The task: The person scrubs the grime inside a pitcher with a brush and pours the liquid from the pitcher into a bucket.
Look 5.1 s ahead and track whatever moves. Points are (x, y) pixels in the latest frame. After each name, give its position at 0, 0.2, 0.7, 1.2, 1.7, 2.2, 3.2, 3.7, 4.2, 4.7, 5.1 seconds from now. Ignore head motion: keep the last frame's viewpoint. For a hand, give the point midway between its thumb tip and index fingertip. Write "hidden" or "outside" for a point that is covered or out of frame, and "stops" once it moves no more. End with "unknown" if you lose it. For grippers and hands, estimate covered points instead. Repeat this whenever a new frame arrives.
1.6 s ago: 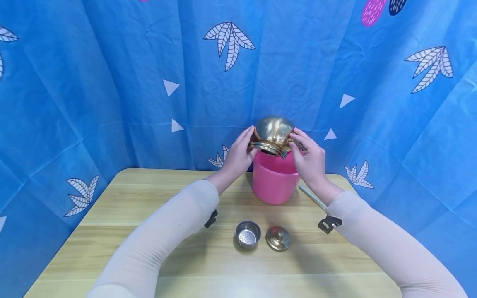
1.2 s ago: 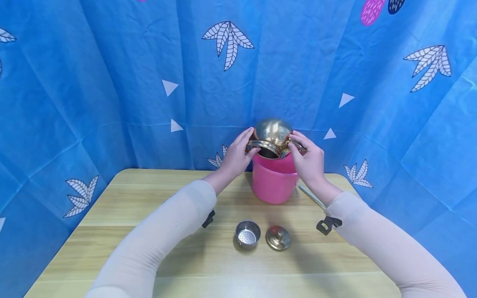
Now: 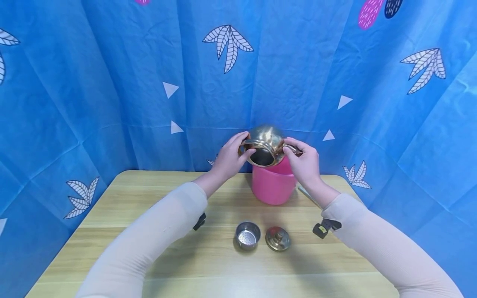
gold metal teapot pitcher: (265, 146) (263, 147) (257, 149) (249, 152) (243, 158) (237, 164) (225, 176) (221, 182) (216, 188) (212, 192) (209, 196)
left hand: (249, 142) (248, 142) (241, 143) (233, 145) (227, 149) (222, 154) (212, 165) (207, 170) (202, 177) (198, 184) (197, 187)
right hand: (282, 143) (280, 144) (274, 145) (265, 148) (259, 153) (253, 158) (242, 169) (237, 176) (231, 183) (228, 186) (227, 189)

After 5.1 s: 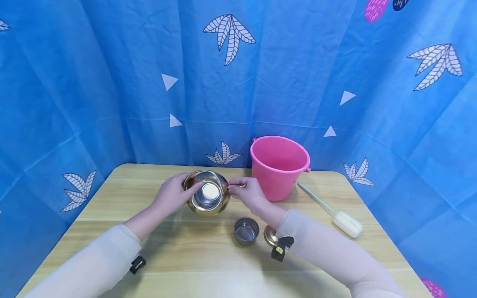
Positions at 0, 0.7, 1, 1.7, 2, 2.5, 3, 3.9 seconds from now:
gold metal teapot pitcher: (208, 193) (203, 197) (201, 201) (197, 205) (195, 206) (194, 206) stops
left hand: (196, 183) (191, 189) (188, 193) (184, 194) (182, 194) (180, 194) (178, 194) (176, 196)
right hand: (226, 186) (221, 192) (219, 194) (214, 197) stops

